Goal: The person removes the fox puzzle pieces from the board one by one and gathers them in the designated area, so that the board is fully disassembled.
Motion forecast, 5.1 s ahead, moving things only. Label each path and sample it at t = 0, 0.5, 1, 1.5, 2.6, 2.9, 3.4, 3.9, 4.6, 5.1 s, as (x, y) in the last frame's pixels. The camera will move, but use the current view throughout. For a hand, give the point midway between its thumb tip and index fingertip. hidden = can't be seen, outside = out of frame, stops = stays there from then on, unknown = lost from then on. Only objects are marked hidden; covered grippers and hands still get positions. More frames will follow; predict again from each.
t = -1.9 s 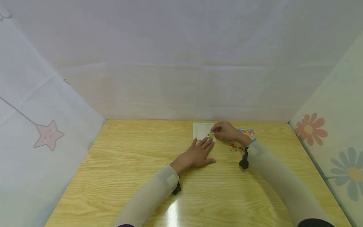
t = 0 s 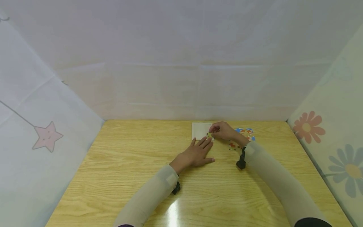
yellow-green jigsaw puzzle piece: (209, 136) (212, 133) (218, 134) (225, 136) (240, 141) (244, 144) (249, 146) (253, 148) stops
right hand: (206, 134) (208, 131) (214, 131) (222, 134) (237, 140) (241, 141) (246, 143) (250, 145) stops

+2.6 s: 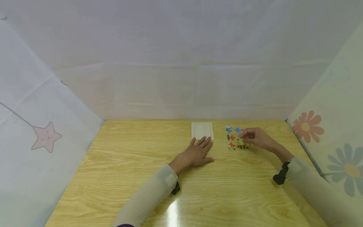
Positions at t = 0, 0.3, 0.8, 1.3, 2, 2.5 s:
yellow-green jigsaw puzzle piece: (239, 141) (244, 144) (249, 146) (253, 148) stops
right hand: (236, 139) (240, 141) (245, 143) (249, 145) stops

